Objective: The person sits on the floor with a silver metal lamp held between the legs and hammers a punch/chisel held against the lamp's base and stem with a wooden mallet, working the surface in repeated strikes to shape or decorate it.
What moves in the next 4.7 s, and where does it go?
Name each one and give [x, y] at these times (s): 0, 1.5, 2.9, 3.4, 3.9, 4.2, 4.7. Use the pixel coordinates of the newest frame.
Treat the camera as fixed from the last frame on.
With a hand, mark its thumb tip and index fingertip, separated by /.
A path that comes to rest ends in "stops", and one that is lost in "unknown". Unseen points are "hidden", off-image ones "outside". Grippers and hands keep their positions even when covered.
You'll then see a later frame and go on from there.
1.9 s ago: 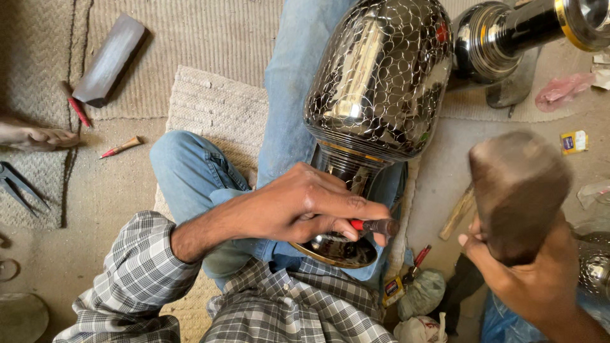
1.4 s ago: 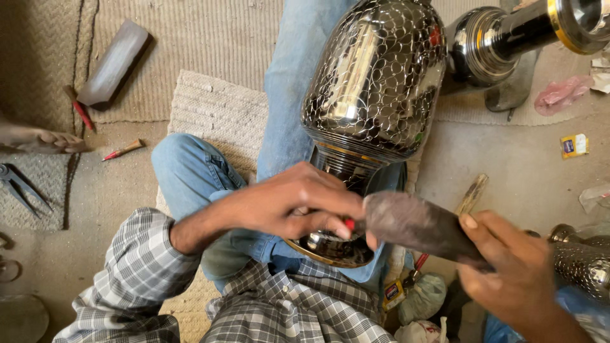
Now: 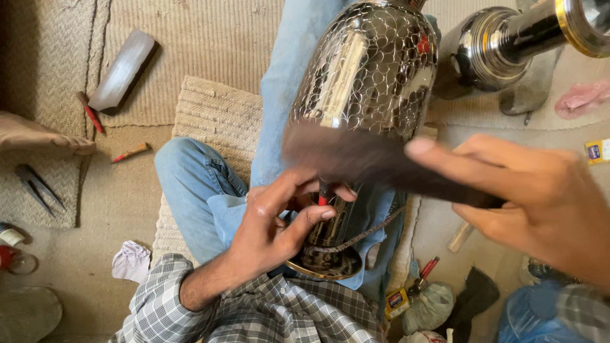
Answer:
dark wooden mallet: [391, 164] [463, 179] [493, 249] [533, 117] [425, 168] [473, 154] [549, 259]
metal punch with red band: [325, 195] [346, 198] [336, 193] [315, 192] [337, 199] [349, 205] [368, 235]
left hand: [333, 209]/[334, 174] [333, 214]/[359, 169] [336, 207]/[358, 173] [325, 214]/[315, 173] [341, 219]/[345, 171] [344, 225]/[359, 183] [344, 239]/[390, 225]
right hand: [462, 205]/[424, 148] [481, 229]/[524, 160] [433, 254]/[489, 241] [480, 206]/[491, 180] [472, 221]/[453, 151] [478, 224]/[506, 146] [475, 263]/[502, 266]

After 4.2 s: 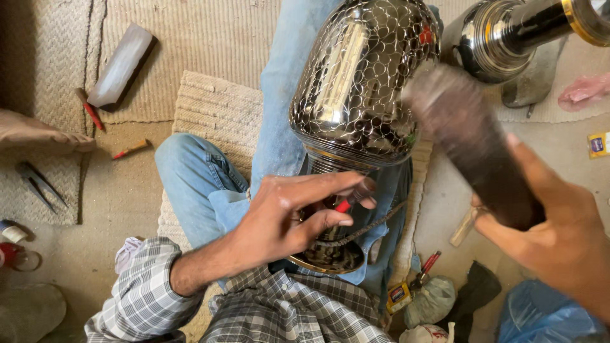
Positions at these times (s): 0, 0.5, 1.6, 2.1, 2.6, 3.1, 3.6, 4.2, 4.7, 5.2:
dark wooden mallet: [475, 148] [551, 253] [561, 193] [432, 140] [408, 109] [391, 155] [422, 138] [390, 157] [448, 120] [407, 166]
metal punch with red band: [351, 200] [370, 230] [346, 204] [336, 198] [302, 198] [314, 195] [319, 194] [309, 200] [303, 195] [319, 193]
left hand: [345, 221]/[361, 178] [346, 235]/[391, 221] [338, 222]/[358, 180] [335, 219]/[346, 173] [320, 212]/[302, 177] [327, 209]/[314, 176] [326, 208]/[329, 176] [318, 213]/[307, 183] [315, 209]/[299, 180] [315, 207]/[325, 172]
right hand: [480, 219]/[508, 140] [477, 258]/[504, 260] [476, 223]/[503, 210] [462, 205]/[459, 117] [475, 178]/[450, 86] [471, 200]/[428, 133] [465, 200]/[465, 117] [473, 204]/[419, 135] [475, 190]/[491, 103] [450, 207]/[437, 144]

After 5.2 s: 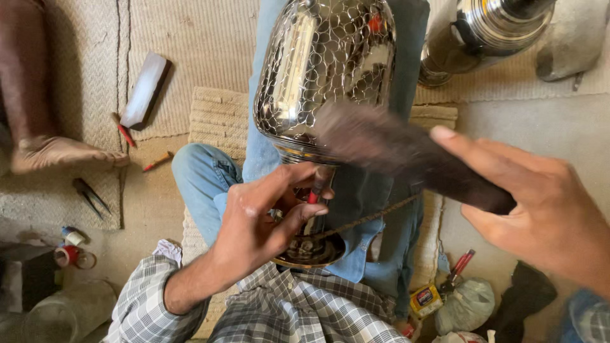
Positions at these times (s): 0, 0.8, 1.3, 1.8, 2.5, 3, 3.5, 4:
dark wooden mallet: [415, 157] [422, 244] [454, 308] [484, 269] [430, 154] [381, 161] [405, 121] [414, 178]
metal punch with red band: [316, 191] [360, 231] [360, 261] [348, 211] [318, 196] [299, 199] [296, 202] [325, 204]
left hand: [315, 205]/[321, 170] [330, 231]/[376, 226] [335, 259]/[387, 267] [340, 219]/[375, 192] [320, 215]/[329, 176] [315, 212]/[297, 179] [310, 215]/[292, 186] [321, 218]/[339, 176]
right hand: [469, 199]/[442, 130] [415, 259]/[463, 236] [405, 260]/[422, 256] [420, 253]/[461, 248] [458, 210]/[466, 149] [467, 189]/[396, 128] [482, 189]/[457, 104] [468, 218]/[441, 156]

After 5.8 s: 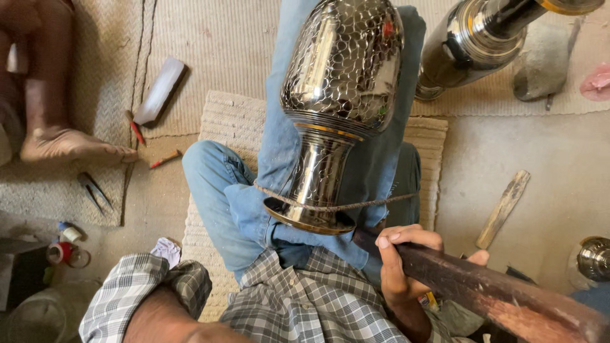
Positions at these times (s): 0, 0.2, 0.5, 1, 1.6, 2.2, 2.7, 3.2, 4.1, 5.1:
dark wooden mallet: [486, 291] [480, 294] [453, 284] [445, 216] [463, 200] [483, 201] [393, 153] [418, 114] [405, 196] [448, 234]
metal punch with red band: hidden [267, 338] [293, 146] [340, 145] [345, 142] [348, 147] [348, 146] [322, 139] [374, 168] [367, 200]
right hand: [388, 238]/[488, 255] [385, 238]/[482, 254] [359, 242]/[422, 225] [373, 243]/[394, 233] [390, 227]/[413, 223] [424, 215]/[503, 193] [410, 196]/[436, 157] [445, 177]/[450, 106] [401, 234]/[417, 209] [399, 242]/[419, 236]

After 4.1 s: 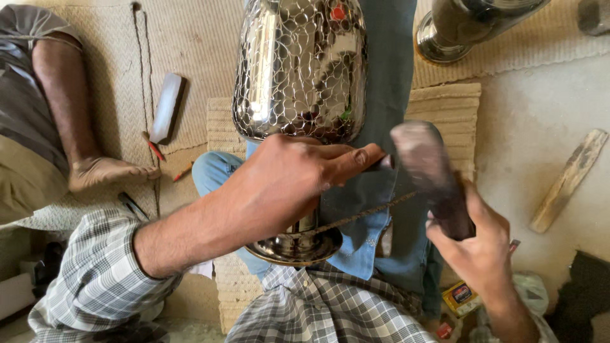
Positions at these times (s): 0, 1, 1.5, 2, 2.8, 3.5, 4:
dark wooden mallet: [434, 179] [489, 220] [465, 191] [552, 173] [587, 70] [414, 134] [399, 105]
metal punch with red band: [376, 164] [374, 199] [346, 151] [363, 155] [343, 154] [333, 158] [305, 156]
left hand: [314, 172]/[380, 144] [324, 178]/[388, 185] [313, 164]/[350, 131] [313, 170]/[368, 134] [325, 166]/[346, 132] [329, 172]/[341, 127] [315, 168]/[295, 136]
right hand: [432, 222]/[449, 193] [430, 230]/[452, 224] [440, 218]/[489, 192] [461, 201]/[523, 173] [501, 163]/[515, 150] [471, 174]/[460, 95] [497, 142]/[430, 67]

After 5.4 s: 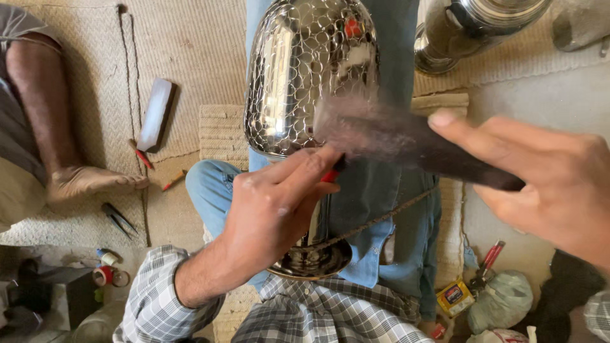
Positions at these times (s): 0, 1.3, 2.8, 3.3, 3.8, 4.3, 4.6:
dark wooden mallet: [415, 143] [453, 233] [453, 144] [597, 60] [435, 122] [402, 122] [434, 119]
metal punch with red band: [334, 171] [384, 225] [352, 168] [337, 165] [339, 165] [314, 175] [322, 170]
left hand: [325, 186]/[340, 142] [332, 204]/[398, 217] [331, 189]/[353, 141] [334, 183]/[340, 136] [335, 179]/[337, 135] [330, 186]/[302, 160] [335, 185]/[316, 156]
right hand: [478, 176]/[462, 104] [444, 247]/[464, 239] [496, 193]/[499, 115] [525, 152]/[539, 139] [498, 174]/[479, 86] [524, 145]/[417, 99] [536, 141]/[442, 88]

